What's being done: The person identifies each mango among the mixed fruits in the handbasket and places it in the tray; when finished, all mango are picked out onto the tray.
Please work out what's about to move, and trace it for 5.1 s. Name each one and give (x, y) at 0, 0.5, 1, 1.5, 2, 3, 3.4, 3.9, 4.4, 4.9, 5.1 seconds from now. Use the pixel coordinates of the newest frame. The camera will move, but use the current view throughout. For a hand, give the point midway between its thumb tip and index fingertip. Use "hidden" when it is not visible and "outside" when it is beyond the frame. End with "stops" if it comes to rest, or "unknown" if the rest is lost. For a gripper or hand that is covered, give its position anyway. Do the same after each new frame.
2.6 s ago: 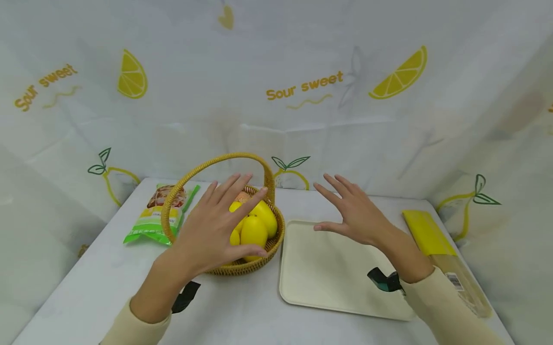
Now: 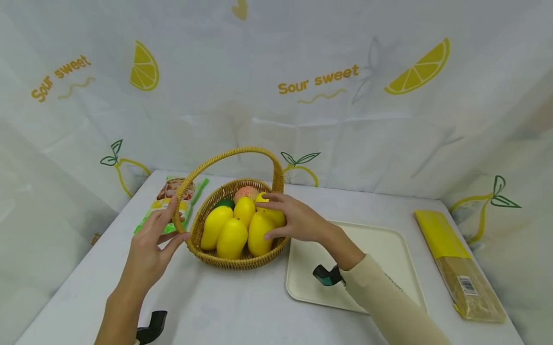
yellow mango: (260, 234) (260, 234) (260, 235) (261, 235) (260, 234) (262, 225) (269, 216) (299, 204) (312, 207) (314, 221) (314, 227)
right hand: (265, 223) (264, 226) (265, 227) (264, 230) (263, 230) (268, 216) (277, 207) (310, 198) (323, 203) (323, 214) (321, 219)

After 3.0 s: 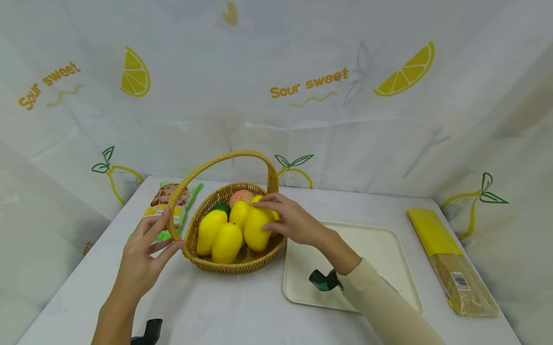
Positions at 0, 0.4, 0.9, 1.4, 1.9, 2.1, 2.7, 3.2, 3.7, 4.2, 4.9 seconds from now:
yellow mango: (257, 228) (264, 219) (293, 206) (307, 209) (309, 223) (309, 229) (305, 240) stops
right hand: (263, 219) (272, 210) (304, 199) (317, 205) (318, 215) (317, 221) (309, 231) (310, 229) stops

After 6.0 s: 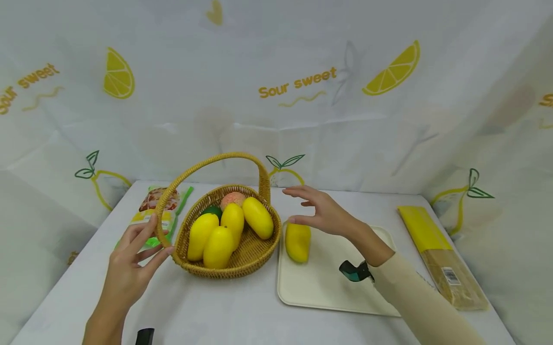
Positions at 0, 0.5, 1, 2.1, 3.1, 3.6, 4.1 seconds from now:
right hand: (292, 207) (276, 203) (265, 204) (256, 211) (251, 214) (249, 214) (248, 218)

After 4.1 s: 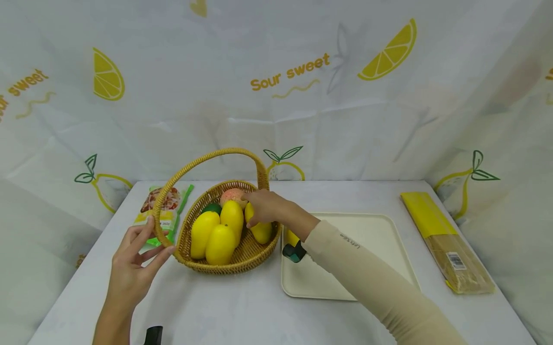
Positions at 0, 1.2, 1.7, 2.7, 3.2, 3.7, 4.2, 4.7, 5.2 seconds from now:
yellow mango: (258, 222) (260, 227) (260, 227) (259, 219) (258, 214) (260, 211) (275, 205) (294, 197) (310, 195)
right hand: (248, 213) (252, 220) (251, 219) (252, 209) (252, 203) (252, 201) (268, 193) (288, 184) (305, 183)

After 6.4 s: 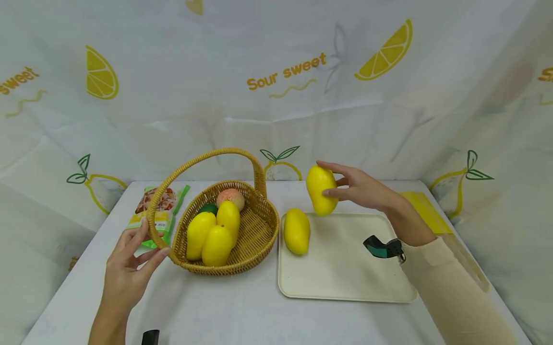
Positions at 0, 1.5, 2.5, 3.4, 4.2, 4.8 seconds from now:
yellow mango: (322, 190) (319, 222) (319, 227) (321, 227) (324, 222) (324, 222)
right hand: (327, 179) (324, 211) (324, 216) (326, 215) (330, 201) (316, 197)

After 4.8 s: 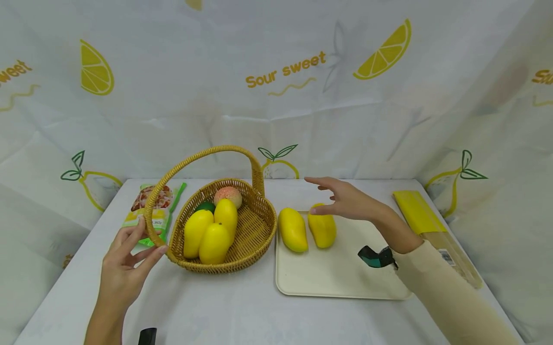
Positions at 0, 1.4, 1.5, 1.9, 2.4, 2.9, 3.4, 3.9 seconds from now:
right hand: (314, 196) (270, 218) (266, 220) (249, 228) (230, 236) (220, 235) (217, 240) (215, 243)

